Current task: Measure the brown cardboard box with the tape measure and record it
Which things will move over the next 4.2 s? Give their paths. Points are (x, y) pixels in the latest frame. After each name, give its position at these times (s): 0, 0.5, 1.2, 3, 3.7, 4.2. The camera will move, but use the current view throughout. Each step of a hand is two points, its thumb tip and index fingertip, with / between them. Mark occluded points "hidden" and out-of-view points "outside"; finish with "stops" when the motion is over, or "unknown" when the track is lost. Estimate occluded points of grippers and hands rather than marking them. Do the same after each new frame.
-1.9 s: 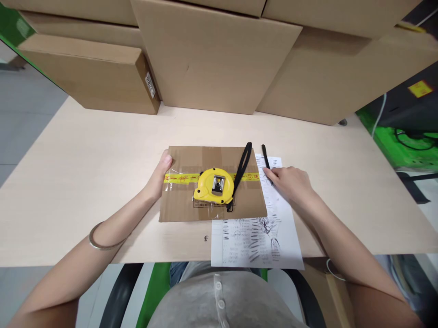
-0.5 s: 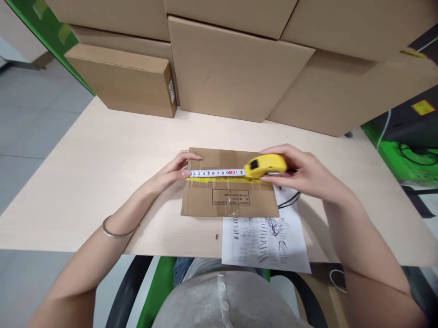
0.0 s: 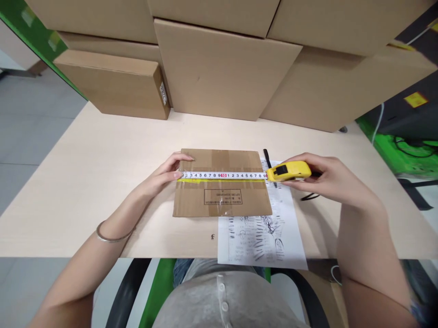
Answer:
small brown cardboard box with yellow tape: (222, 184) (222, 184) (222, 184) (222, 180) (239, 190) (245, 182)
yellow tape measure: (291, 170) (192, 178) (253, 197) (299, 165) (209, 168) (340, 169)
left hand: (180, 174)/(189, 160) (160, 156)/(190, 158) (231, 237)/(248, 216) unknown
right hand: (280, 183)/(279, 169) (203, 174)/(183, 175) (262, 188)/(245, 201) (290, 181)/(291, 178) (213, 180)/(191, 160) (332, 180)/(321, 156)

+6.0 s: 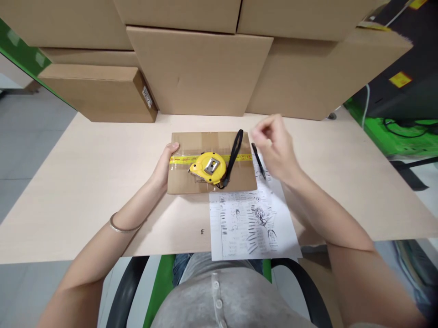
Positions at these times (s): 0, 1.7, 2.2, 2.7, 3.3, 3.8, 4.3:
black pen: (259, 161) (297, 164) (297, 165) (296, 164) (296, 164) (296, 164) (260, 171)
left hand: (180, 141)/(191, 145) (179, 149)/(187, 151) (179, 149)/(186, 152) (180, 148)/(184, 153) (180, 148)/(186, 153) (178, 149)/(185, 153) (175, 150)/(174, 137)
right hand: (246, 133)/(246, 136) (260, 170)/(274, 172) (260, 170)/(273, 171) (260, 170)/(272, 172) (259, 171)/(272, 172) (259, 168)/(273, 171) (248, 164)/(266, 172)

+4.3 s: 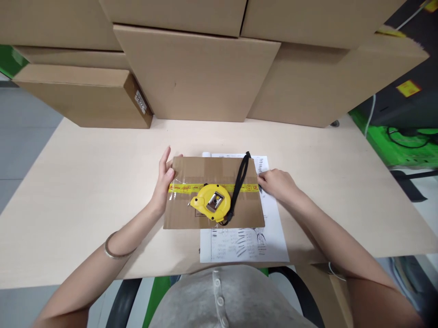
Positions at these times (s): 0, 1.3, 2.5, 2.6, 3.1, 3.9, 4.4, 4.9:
yellow tape measure: (213, 202) (186, 183) (197, 177) (187, 177) (263, 208) (240, 135) (245, 146) (277, 192)
black pen: (261, 185) (245, 156) (245, 156) (245, 156) (245, 156) hidden hidden hidden
left hand: (172, 167)/(171, 149) (170, 182)/(182, 170) (160, 180)/(180, 169) (148, 176)/(179, 168) (207, 231)/(216, 199) (229, 251)/(243, 226) (230, 254)/(242, 227) unknown
right hand: (249, 175)/(267, 185) (189, 193)/(170, 183) (201, 184)/(190, 177) (190, 186)/(182, 177) (256, 229)/(259, 202) (233, 151)/(230, 135) (235, 164)/(232, 150) (265, 198)/(269, 192)

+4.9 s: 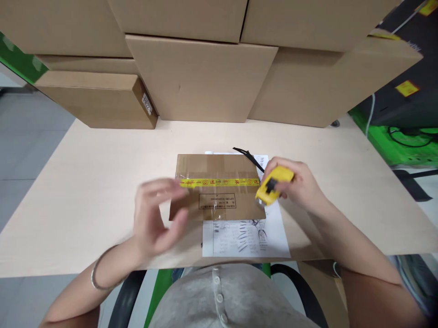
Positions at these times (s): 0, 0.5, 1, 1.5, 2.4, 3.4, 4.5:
small brown cardboard box with yellow tape: (218, 187) (216, 189) (225, 183) (226, 185) (225, 181) (217, 188) hidden
yellow tape measure: (274, 184) (274, 159) (233, 141) (219, 169) (268, 161) (219, 198) (219, 203)
right hand: (263, 189)/(267, 185) (274, 149)/(268, 155) (216, 161)/(221, 129) (207, 183)/(195, 169) (259, 178)/(250, 154) (209, 207)/(208, 186) (263, 182)/(274, 185)

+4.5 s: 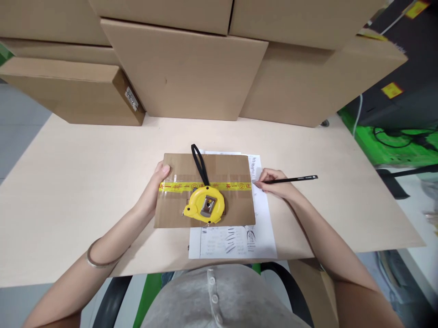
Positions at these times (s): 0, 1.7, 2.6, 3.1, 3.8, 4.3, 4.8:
yellow tape measure: (206, 205) (206, 205) (211, 159) (195, 176) (277, 174) (173, 181) (246, 221)
black pen: (289, 179) (249, 164) (240, 160) (233, 157) (233, 157) (233, 157) hidden
right hand: (252, 182)/(263, 184) (246, 171)/(263, 183) (184, 186)/(192, 152) (183, 191)/(174, 174) (260, 188)/(261, 168) (173, 187)/(150, 180) (248, 234)/(235, 231)

